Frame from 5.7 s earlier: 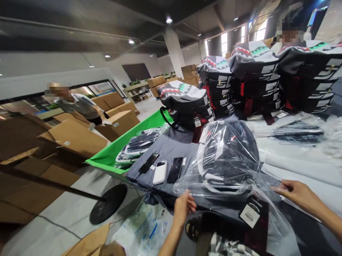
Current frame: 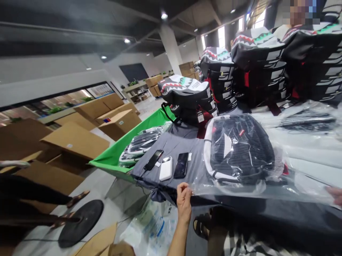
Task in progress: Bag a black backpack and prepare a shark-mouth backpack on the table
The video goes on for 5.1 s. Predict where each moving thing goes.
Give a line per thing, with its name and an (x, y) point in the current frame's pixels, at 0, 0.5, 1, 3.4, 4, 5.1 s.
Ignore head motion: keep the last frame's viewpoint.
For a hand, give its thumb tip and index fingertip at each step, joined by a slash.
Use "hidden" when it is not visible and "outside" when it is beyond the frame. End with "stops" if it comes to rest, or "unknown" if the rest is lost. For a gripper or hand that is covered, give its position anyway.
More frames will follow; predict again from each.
clear plastic bag: (243, 162) (245, 167) (250, 165) (244, 160) (241, 158) (237, 161)
left hand: (189, 189)/(192, 195) (196, 175)/(194, 173) (245, 196)/(235, 186) (237, 180)/(233, 182) (238, 180)/(233, 182) (214, 177)/(211, 179)

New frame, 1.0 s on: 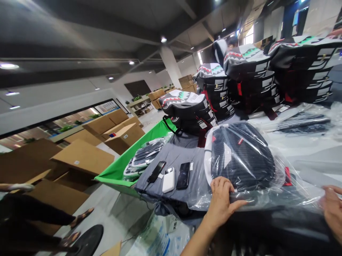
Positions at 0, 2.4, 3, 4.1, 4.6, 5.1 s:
clear plastic bag: (248, 171) (241, 166) (239, 164) (236, 167) (236, 169) (234, 168)
left hand: (246, 203)/(235, 192) (237, 186)/(233, 189) (238, 187)/(234, 188) (215, 185)/(213, 187) stops
right hand: (324, 190)/(322, 188) (277, 194)/(290, 201) (253, 185)/(259, 180) unknown

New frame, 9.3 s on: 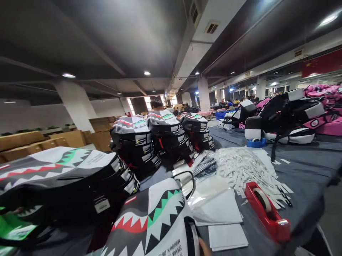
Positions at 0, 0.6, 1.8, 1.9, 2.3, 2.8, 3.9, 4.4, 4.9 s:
shark-mouth backpack: hidden (152, 234) (133, 255) stops
thin white wrapping sheet: (228, 236) (228, 236) (226, 255) (224, 254) outside outside outside outside outside

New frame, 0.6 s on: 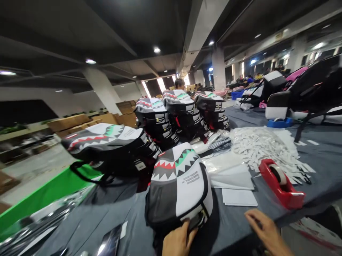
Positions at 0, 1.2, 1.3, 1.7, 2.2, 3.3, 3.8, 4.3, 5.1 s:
shark-mouth backpack: (178, 186) (167, 194) (167, 194) (167, 194) (167, 194) (167, 194) (167, 194) (167, 194) (170, 186)
thin white wrapping sheet: (239, 197) (236, 208) (235, 207) outside outside (200, 244) (192, 248) outside (189, 227)
left hand: (189, 230)/(189, 225) (237, 230)/(231, 215) unknown
right hand: (248, 217)/(245, 217) (229, 221)/(231, 225) (229, 237)/(225, 235) (214, 246)/(214, 245) (189, 244)/(175, 251) (196, 219)/(203, 221) (200, 234)/(193, 231) (196, 244)/(200, 247) (196, 221)/(191, 214)

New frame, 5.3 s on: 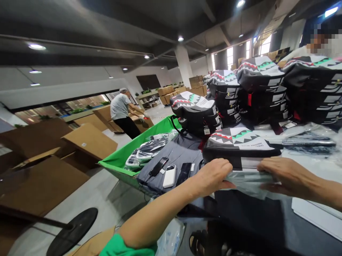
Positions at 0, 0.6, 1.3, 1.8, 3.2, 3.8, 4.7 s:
shark-mouth backpack: (240, 151) (242, 151) (237, 159) (233, 159) (234, 159) (236, 160) (242, 158)
thin white wrapping sheet: (247, 181) (251, 174) (244, 193) (240, 197) (241, 204) (254, 204) (270, 192)
left hand: (238, 189)/(229, 178) (235, 179)/(234, 176) (229, 191)/(230, 195) (226, 192)/(227, 195) (232, 207)/(230, 208) (245, 204)/(241, 202) (268, 208)/(262, 206)
right hand: (261, 183)/(258, 175) (270, 173)/(263, 171) (257, 192)/(251, 192) (252, 196)/(246, 189) (252, 194)/(255, 203) (265, 211)/(261, 206) (272, 199)/(268, 191)

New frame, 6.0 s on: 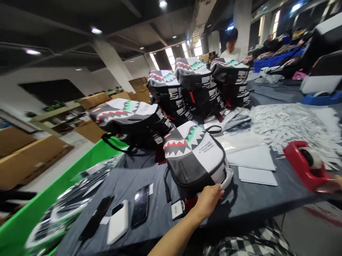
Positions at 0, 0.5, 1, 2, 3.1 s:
thin white wrapping sheet: (227, 179) (223, 179) (227, 179) (228, 179) (216, 192)
left hand: (222, 191)/(223, 196) (219, 189)/(221, 190) (224, 193)/(221, 198) (223, 190)/(226, 190) (265, 228)/(262, 218)

